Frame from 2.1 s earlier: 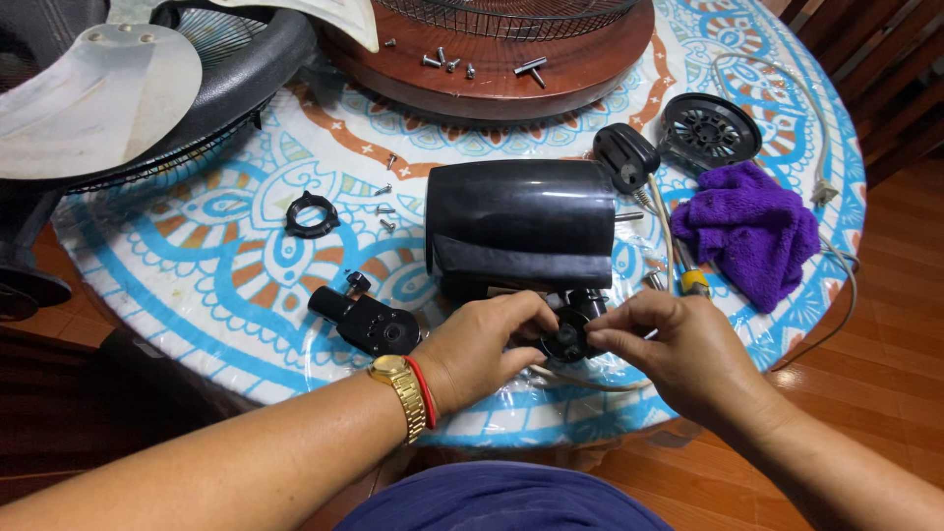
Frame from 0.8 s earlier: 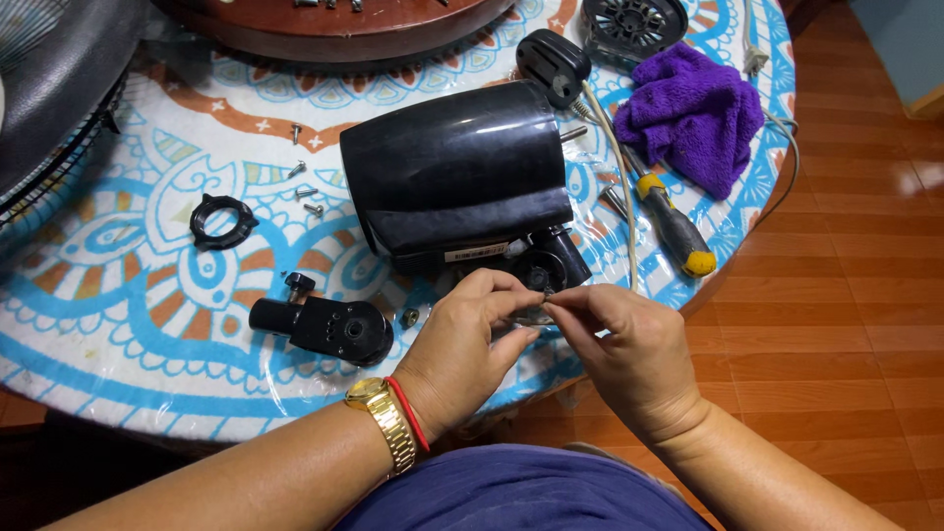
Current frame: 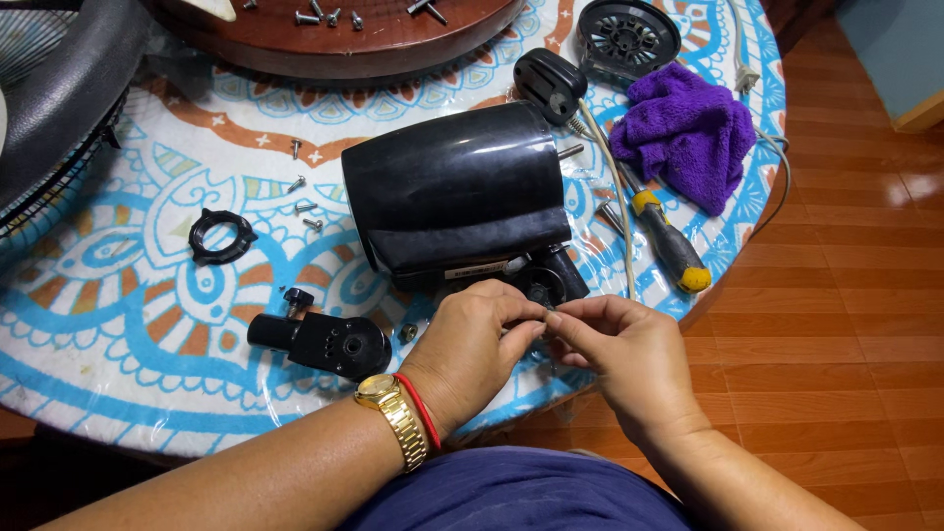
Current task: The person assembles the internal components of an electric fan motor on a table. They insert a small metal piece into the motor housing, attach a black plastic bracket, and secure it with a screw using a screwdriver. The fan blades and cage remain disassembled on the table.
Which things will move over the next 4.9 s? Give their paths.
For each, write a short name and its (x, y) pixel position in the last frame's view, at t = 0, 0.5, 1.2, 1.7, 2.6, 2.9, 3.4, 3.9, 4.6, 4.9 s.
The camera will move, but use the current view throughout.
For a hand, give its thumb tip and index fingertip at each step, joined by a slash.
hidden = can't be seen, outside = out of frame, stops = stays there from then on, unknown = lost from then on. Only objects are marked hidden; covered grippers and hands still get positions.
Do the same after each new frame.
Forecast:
left hand: (542, 328)/(540, 318) (536, 319)/(540, 315) (525, 310)/(535, 294) (494, 354)/(495, 318) (382, 428)/(385, 384) (382, 452)/(388, 396) (344, 457)/(338, 404) (467, 517)/(448, 384) outside/(431, 415) outside/(421, 459)
right hand: (556, 317)/(557, 316) (554, 316)/(581, 287) (564, 316)/(584, 282) (540, 430)/(524, 395) (600, 381)/(582, 369) (576, 478)/(564, 465) (621, 466)/(615, 455) (544, 477)/(568, 390) (536, 507)/(552, 425) (546, 516)/(565, 445)

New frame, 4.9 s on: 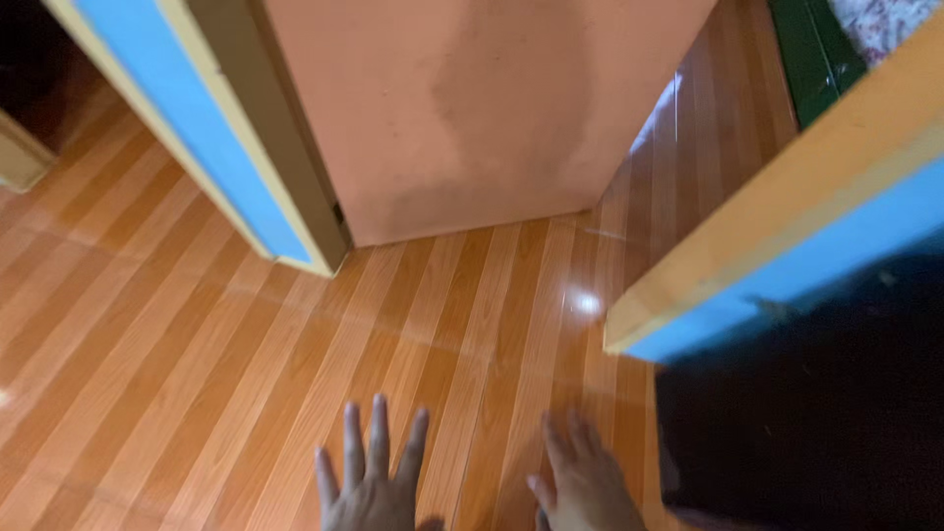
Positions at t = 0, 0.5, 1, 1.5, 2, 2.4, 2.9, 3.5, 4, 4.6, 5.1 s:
small metal pin: hidden (768, 276) (768, 276) hidden hidden hidden hidden (558, 383) (621, 302) (621, 274) (565, 316)
left hand: (443, 528)/(418, 416) (426, 512)/(392, 408) (486, 503)/(452, 421) (650, 470)/(637, 334) (510, 401)/(502, 308) (497, 470)/(477, 428) (485, 431)/(479, 437) (556, 351)/(551, 389) (547, 354)/(550, 345) (514, 263)/(516, 263) (501, 268)/(507, 299)
right hand: (536, 477)/(554, 413) (720, 275)/(750, 276) (769, 245)/(779, 255) (761, 218)/(763, 222) (534, 352)/(533, 343) (492, 462)/(483, 457) (512, 439)/(485, 432) (579, 384)/(558, 366) (635, 295)/(617, 294) (632, 260)/(621, 261) (581, 294)/(567, 284)

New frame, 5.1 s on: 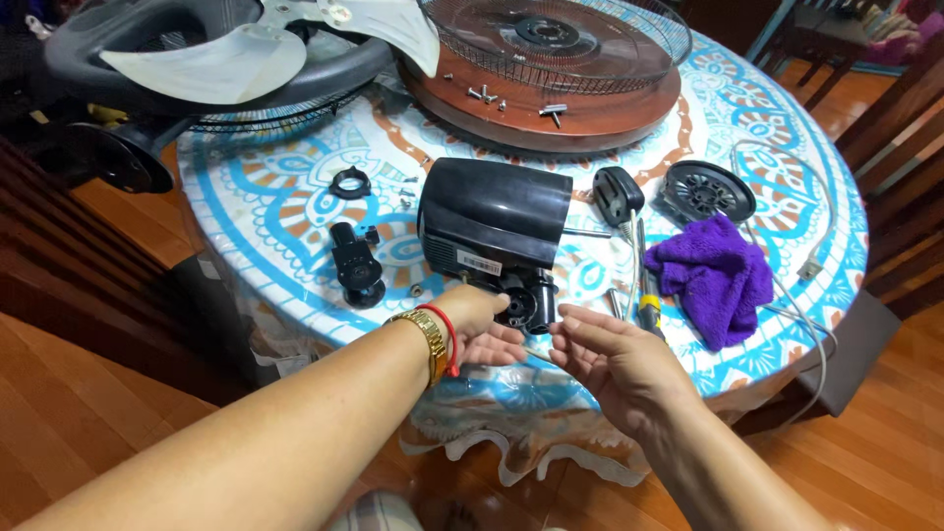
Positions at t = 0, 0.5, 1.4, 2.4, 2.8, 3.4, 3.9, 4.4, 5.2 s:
black fan motor housing with cord: (494, 221) (494, 221) (451, 230) (502, 238) (526, 242) (539, 231) (540, 239) (504, 260) (503, 253)
black forked bracket with knob: (356, 264) (356, 264) (356, 264) (356, 264) (356, 264) (356, 264) (356, 264) (356, 264) (445, 340)
small metal pin: (559, 324) (544, 327) (548, 307) (551, 313) (549, 315) hidden hidden hidden hidden
left hand: (504, 299)/(507, 328) (506, 314)/(502, 333) (519, 296)/(542, 329) (541, 309)/(553, 325) (541, 309)/(553, 326) (546, 309)/(549, 328) (546, 334)/(541, 323) (307, 376)/(353, 307) (428, 291)/(487, 334)
right hand: (574, 319)/(562, 311) (563, 332)/(555, 328) (557, 307)/(557, 310) (570, 308)/(573, 290) (570, 308)/(563, 293) (561, 310)/(557, 295) (555, 310)/(555, 300) (548, 313)/(545, 303) (545, 291)/(546, 291)

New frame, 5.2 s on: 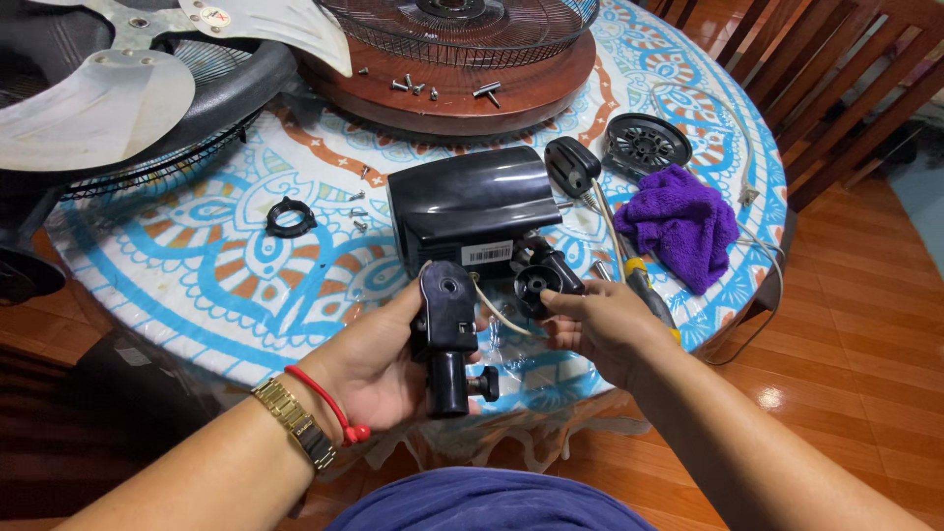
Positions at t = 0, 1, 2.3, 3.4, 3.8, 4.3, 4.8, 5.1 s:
black fan motor housing with cord: (475, 217) (471, 203) (469, 195) (466, 197) (466, 198) (468, 195) (463, 188) (467, 178)
black forked bracket with knob: (448, 333) (443, 295) (474, 273) (441, 308) (462, 314) (484, 315) (461, 301) (437, 282)
left hand: (430, 271)/(479, 321) (406, 249)/(472, 282) (472, 308)/(475, 239) (435, 335)/(442, 282) (462, 321)/(493, 252) (469, 335)/(509, 285) (452, 325)/(482, 276) (436, 305)/(454, 241)
right hand: (546, 296)/(548, 298) (536, 262)/(539, 287) (531, 249)/(530, 270) (531, 219)/(531, 236) (530, 222)/(536, 244) (546, 220)/(549, 233) (537, 171)/(542, 201) (544, 131)/(554, 171)

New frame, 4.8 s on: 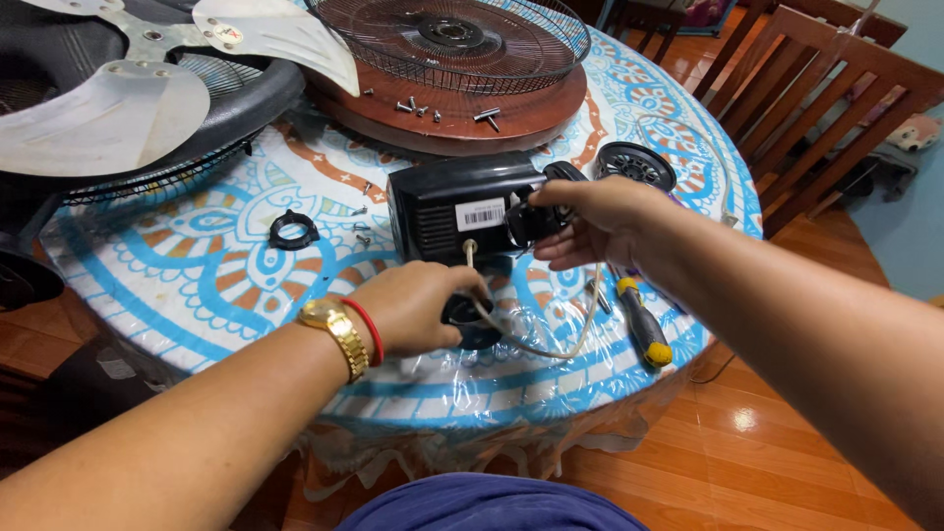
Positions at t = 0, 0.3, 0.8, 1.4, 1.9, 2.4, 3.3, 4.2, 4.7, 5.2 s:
black fan motor housing with cord: (465, 211) (467, 202) (477, 199) (473, 192) (462, 202) (460, 209) (459, 202) (460, 184) (460, 183) (460, 191)
black forked bracket with knob: (465, 317) (443, 298) (419, 332) (403, 300) stops
left hand: (456, 341)/(484, 294) (441, 321)/(458, 261) (405, 348)/(439, 304) (534, 196)/(526, 142) (532, 225)/(529, 182) (532, 240)/(525, 200) (524, 166)/(526, 142) (512, 132)/(532, 111) (519, 142)/(533, 123) (520, 146)/(536, 128)
right hand: (535, 197)/(538, 225) (541, 161)/(549, 197) (552, 140)/(553, 167) (541, 134)/(552, 168) (540, 175)/(541, 209) (558, 176)/(544, 211) (551, 178)/(538, 163) (520, 148)/(540, 119) (528, 162)/(541, 128) (545, 161)/(581, 108)

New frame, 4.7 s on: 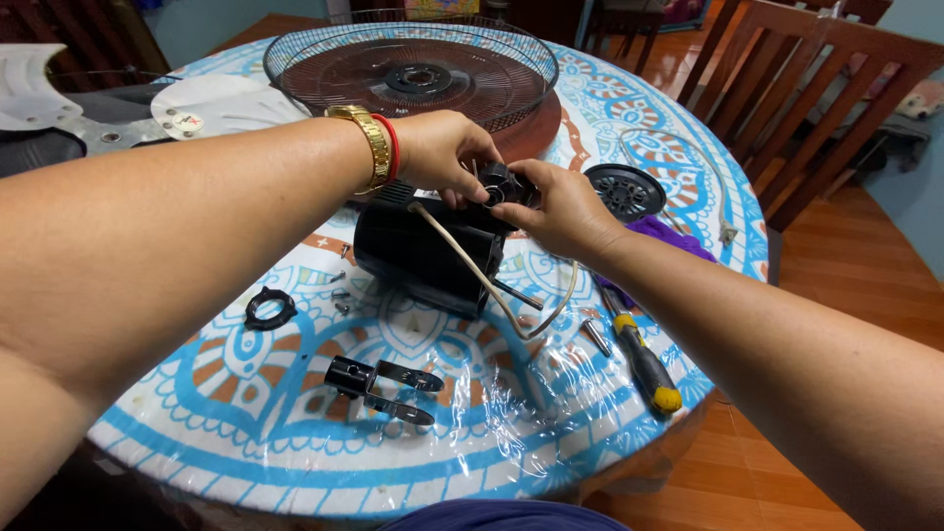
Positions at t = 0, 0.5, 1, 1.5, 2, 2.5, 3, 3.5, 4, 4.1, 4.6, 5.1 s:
black fan motor housing with cord: (431, 248) (432, 256) (431, 264) (430, 270) (425, 266) (428, 269) (429, 273) (428, 272) stops
black forked bracket with knob: (382, 389) (382, 389) (381, 401) (637, 167) (548, 135) (586, 137) (638, 127) (518, 131) (516, 155) (518, 154) (500, 149) (504, 155)
left hand: (483, 199)/(497, 175) (485, 202)/(501, 179) (484, 216)/(500, 183) (475, 229)/(494, 187) (474, 225)/(496, 186) (475, 228)/(496, 188) (475, 236)/(494, 186) (477, 236)/(499, 187) (471, 243)/(493, 188) (472, 244)/(491, 185) (468, 244)/(486, 185) (473, 240)/(489, 192)
right hand: (496, 217)/(507, 177) (508, 223)/(533, 166) (407, 424)/(366, 359) (634, 161)/(632, 142) (550, 148)/(552, 103) (595, 162)/(592, 120) (644, 163)/(641, 119) (533, 134)/(528, 89) (539, 157)/(532, 114) (534, 155)/(527, 112) (507, 141)/(503, 97) (512, 171)/(501, 126)

